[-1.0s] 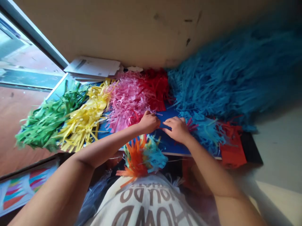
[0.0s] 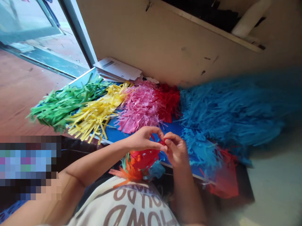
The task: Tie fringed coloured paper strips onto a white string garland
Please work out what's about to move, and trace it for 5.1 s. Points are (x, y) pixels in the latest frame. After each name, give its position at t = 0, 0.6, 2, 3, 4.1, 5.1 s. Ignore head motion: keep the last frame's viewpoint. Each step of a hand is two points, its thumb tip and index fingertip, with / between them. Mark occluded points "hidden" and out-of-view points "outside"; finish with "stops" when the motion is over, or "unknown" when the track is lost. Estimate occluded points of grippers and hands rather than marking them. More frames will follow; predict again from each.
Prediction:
red fringed paper strip: (147, 155) (166, 143) (155, 133) (144, 155) (165, 141) (163, 142)
left hand: (167, 150)/(163, 142) (170, 145)/(168, 146) (160, 124)/(158, 125) (165, 136)/(166, 137) (167, 140)/(167, 141) (166, 141)/(164, 142)
right hand: (165, 140)/(165, 139) (174, 141)/(173, 142) (186, 123)/(183, 120) (169, 140)/(171, 136) (171, 142)/(172, 142) (168, 143)/(169, 143)

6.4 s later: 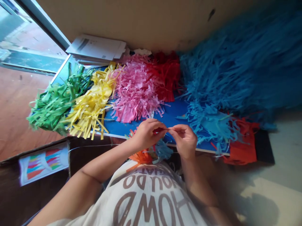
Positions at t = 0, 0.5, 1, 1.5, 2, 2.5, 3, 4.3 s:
red fringed paper strip: (163, 130) (161, 131) (162, 132) (150, 144) (150, 144) (150, 146) (141, 133) (158, 143)
right hand: (169, 130)/(172, 129) (170, 131)/(171, 127) (171, 133)/(169, 134) (168, 129)/(166, 129) (169, 129)/(166, 129) (169, 129)/(166, 129) (173, 131)/(171, 132) (187, 135)/(185, 137)

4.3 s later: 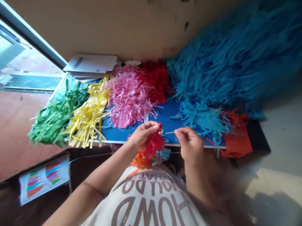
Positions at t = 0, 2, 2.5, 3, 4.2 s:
red fringed paper strip: (153, 143) hidden (143, 156) stops
pink fringed paper strip: hidden hidden (128, 91) hidden (104, 50)
white string garland with tassels: (150, 159) hidden (150, 145) stops

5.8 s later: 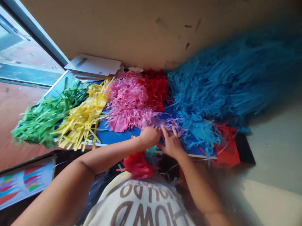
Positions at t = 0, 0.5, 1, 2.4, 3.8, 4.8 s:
left hand: (157, 135)/(159, 133) (154, 130)/(154, 130) (153, 124)/(150, 128) (154, 126)/(154, 127) (155, 127)/(156, 126) (152, 125)/(152, 126)
right hand: (159, 141)/(162, 127) (168, 130)/(166, 131) (166, 125)/(166, 126) (165, 129)/(164, 129) (163, 127)/(161, 129) (167, 126)/(169, 129)

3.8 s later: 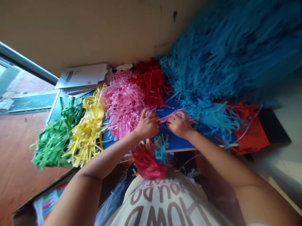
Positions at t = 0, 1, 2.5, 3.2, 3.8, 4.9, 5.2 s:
pink fringed paper strip: (163, 119) (164, 123) (164, 124) (165, 124) (165, 121) (154, 149) (151, 141)
left hand: (159, 127)/(160, 125) (156, 125)/(156, 125) (156, 125)/(158, 125) (157, 124)/(154, 125) (163, 124)/(162, 126) (158, 136)/(160, 134) (148, 129)/(150, 127)
right hand: (167, 124)/(166, 126) (173, 122)/(175, 124) (172, 123)/(170, 125) (174, 121)/(175, 124) (167, 121)/(167, 125) (160, 131)/(163, 130) (155, 120)/(156, 121)

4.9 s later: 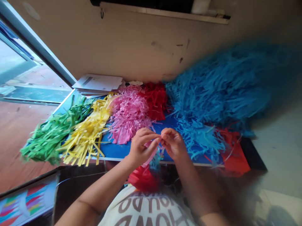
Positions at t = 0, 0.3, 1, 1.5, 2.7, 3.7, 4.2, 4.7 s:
pink fringed paper strip: (155, 149) (153, 144) (143, 149) (151, 151) (157, 145) (167, 144) (162, 156) (170, 158)
left hand: (160, 139)/(162, 138) (153, 132)/(154, 131) (151, 132)/(151, 132) (157, 138)/(158, 138) (162, 145)/(163, 144) (169, 146)/(170, 145) (178, 147)/(173, 146) (180, 152)/(175, 152)
right hand: (163, 135)/(164, 135) (159, 126)/(158, 128) (174, 117)/(172, 116) (160, 139)/(162, 137) (165, 143)/(164, 143) (171, 145)/(169, 142) (177, 146)/(174, 146) (180, 150)/(179, 151)

